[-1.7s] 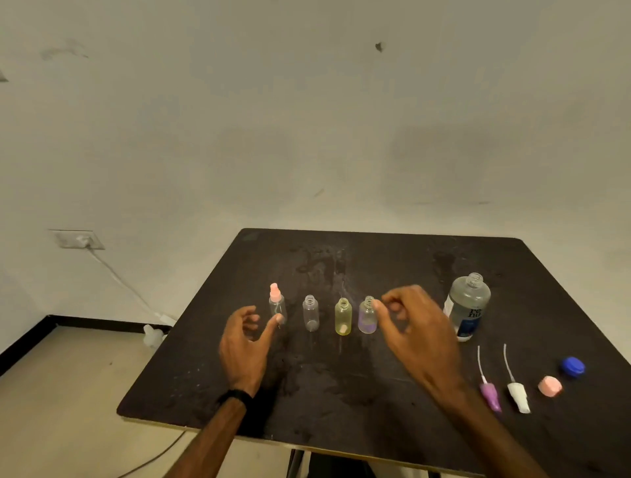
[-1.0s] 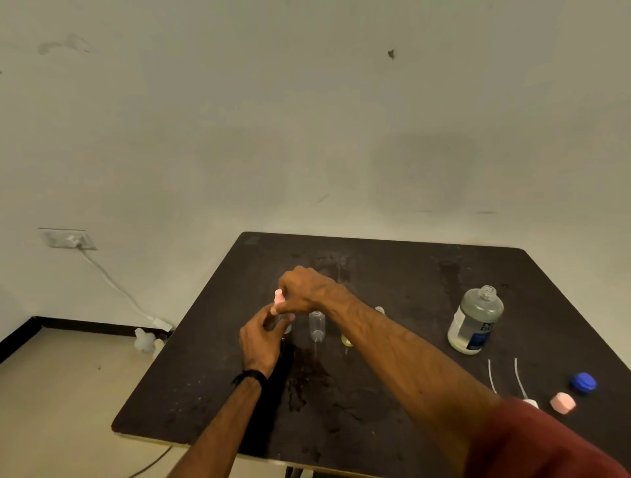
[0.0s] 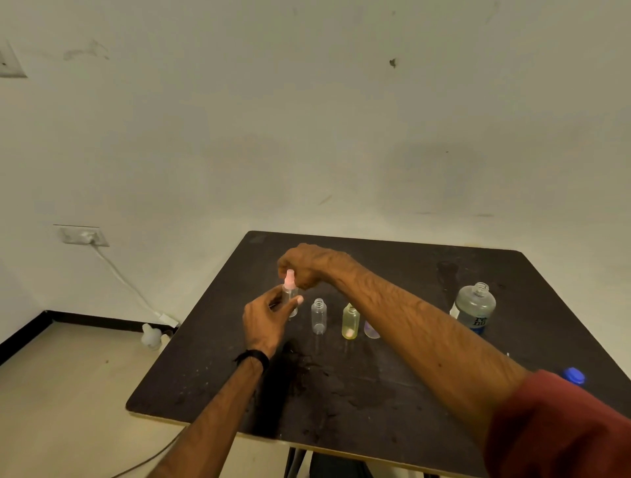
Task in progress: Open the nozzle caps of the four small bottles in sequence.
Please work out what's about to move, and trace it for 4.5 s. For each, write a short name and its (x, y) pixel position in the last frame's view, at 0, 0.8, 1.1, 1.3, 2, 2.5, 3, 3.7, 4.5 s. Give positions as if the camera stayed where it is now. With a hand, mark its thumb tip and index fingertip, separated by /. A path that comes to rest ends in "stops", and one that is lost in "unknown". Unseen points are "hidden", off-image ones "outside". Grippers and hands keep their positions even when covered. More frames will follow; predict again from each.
pink spray nozzle with tube: (289, 280) (290, 289) (289, 290) (289, 282) (293, 278) (403, 243) (470, 389) (464, 395) (462, 396)
left hand: (301, 296)/(285, 285) (300, 306)/(287, 294) (301, 307)/(287, 294) (300, 305)/(288, 299) (303, 309)/(292, 297) (296, 313)/(283, 304) (292, 318)/(260, 302) (290, 331)/(261, 312) (293, 338)/(263, 315)
right hand: (301, 285)/(286, 272) (297, 299)/(284, 275) (295, 296)/(289, 284) (277, 291)/(295, 274) (290, 285)/(296, 279) (389, 239)/(401, 237) (458, 396)/(471, 392) (451, 398)/(470, 400) (451, 402)/(471, 398)

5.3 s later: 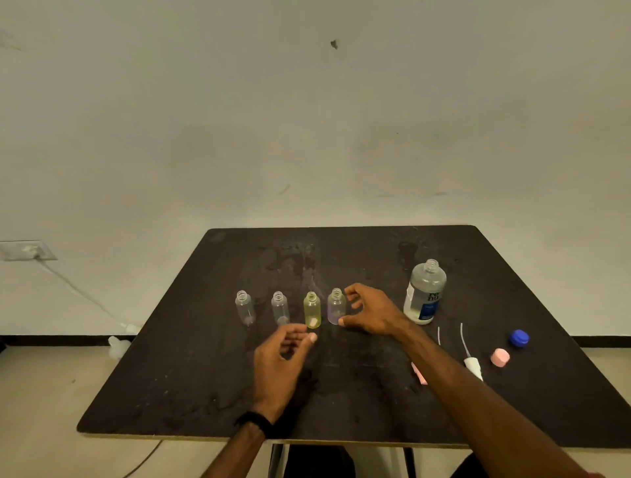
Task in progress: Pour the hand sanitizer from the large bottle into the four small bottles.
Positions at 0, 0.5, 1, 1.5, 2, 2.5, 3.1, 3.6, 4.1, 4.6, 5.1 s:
small purple-tinted bottle: (336, 306) (336, 304) (331, 307) (332, 305) (357, 282) (356, 296) stops
large hand sanitizer bottle: (425, 293) (425, 293) (425, 293) (425, 293) (425, 293) (425, 293) (427, 290) (427, 290) (408, 282) (396, 286) (392, 288)
left hand: (314, 340)/(309, 329) (305, 313)/(274, 287) (320, 314)/(312, 289) (321, 319)/(315, 277) (359, 318)/(342, 281) (367, 300)/(359, 286) (370, 305)/(358, 290) (372, 307)/(352, 283) stops
right hand: (338, 323)/(344, 294) (325, 311)/(338, 264) (325, 325)/(330, 306) (323, 322)/(329, 303) (345, 295)/(357, 285) (360, 298)/(368, 284) (415, 308)/(428, 277) (409, 300)/(426, 277) (395, 298)/(405, 267) (393, 304)/(393, 269) (391, 305)/(389, 268)

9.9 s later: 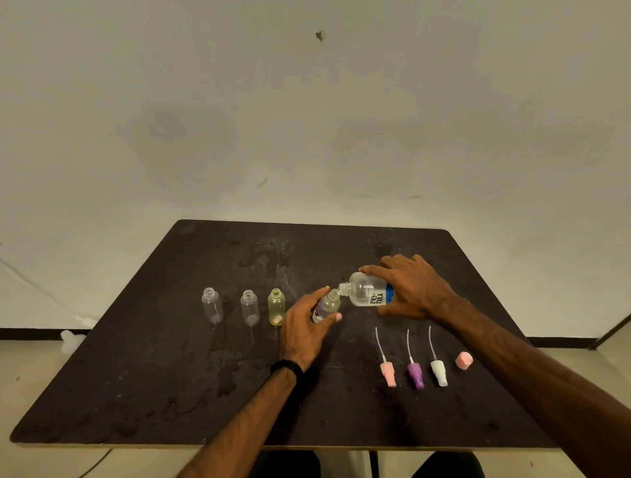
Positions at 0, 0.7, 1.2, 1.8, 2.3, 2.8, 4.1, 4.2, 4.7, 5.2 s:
small yellow bottle: (276, 307) (276, 307) (276, 307) (276, 307) (276, 307) (276, 307) (278, 304) (285, 296) (327, 281) (319, 305)
large hand sanitizer bottle: (368, 289) (369, 290) (368, 291) (387, 286) (393, 286) (392, 287) (393, 288) (393, 288) (394, 281) (374, 267)
left hand: (340, 314)/(327, 287) (341, 315)/(328, 287) (343, 315)/(328, 286) (344, 308)/(329, 281) (340, 311)/(326, 285) (340, 314)/(321, 287) (292, 303)/(278, 291) (297, 296)/(283, 284) (338, 281)/(329, 257) (331, 305)/(322, 284)
right hand: (371, 305)/(362, 261) (373, 305)/(364, 262) (371, 306)/(364, 264) (374, 296)/(385, 269) (380, 295)/(395, 269) (380, 297)/(393, 270) (380, 298)/(393, 274) (381, 299)/(393, 274) (382, 290)/(396, 267) (368, 289)/(373, 248)

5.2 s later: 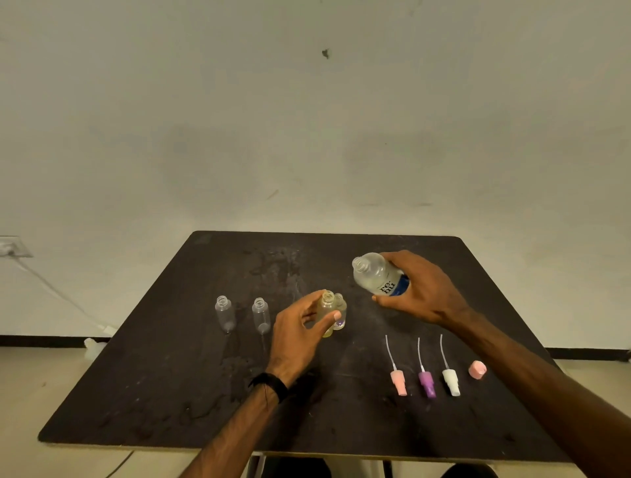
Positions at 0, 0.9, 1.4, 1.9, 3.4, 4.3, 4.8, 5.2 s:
small yellow bottle: (327, 312) (315, 314) stops
large hand sanitizer bottle: (381, 275) (351, 288) stops
left hand: (338, 313)/(329, 292) (326, 313)/(311, 287) (327, 314)/(313, 288) stops
right hand: (375, 297)/(379, 256) (355, 304)/(348, 260) (357, 306)/(349, 261) stops

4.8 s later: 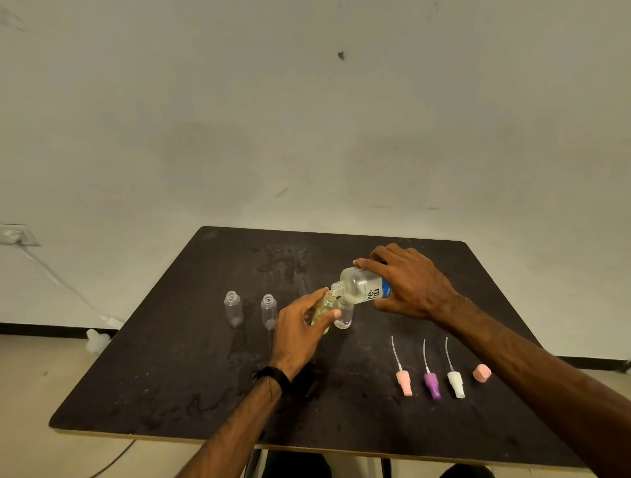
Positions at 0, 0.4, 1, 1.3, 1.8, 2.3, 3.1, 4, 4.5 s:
large hand sanitizer bottle: (362, 285) (362, 285) (361, 285) (360, 285) (359, 285) (358, 286) (359, 285) (415, 270) (412, 279)
left hand: (339, 309)/(327, 284) (339, 310)/(327, 285) (338, 310)/(326, 286) (337, 310)/(326, 286) (337, 311)/(327, 286) (336, 312)/(327, 287) (338, 304)/(328, 281) (329, 310)/(324, 289) (327, 316)/(320, 294)
right hand: (370, 303)/(360, 260) (370, 304)/(360, 260) (370, 303)/(358, 260) (368, 303)/(357, 259) (369, 302)/(356, 259) (368, 304)/(357, 261) (363, 301)/(358, 259) (400, 277)/(415, 257) (399, 286)/(412, 266)

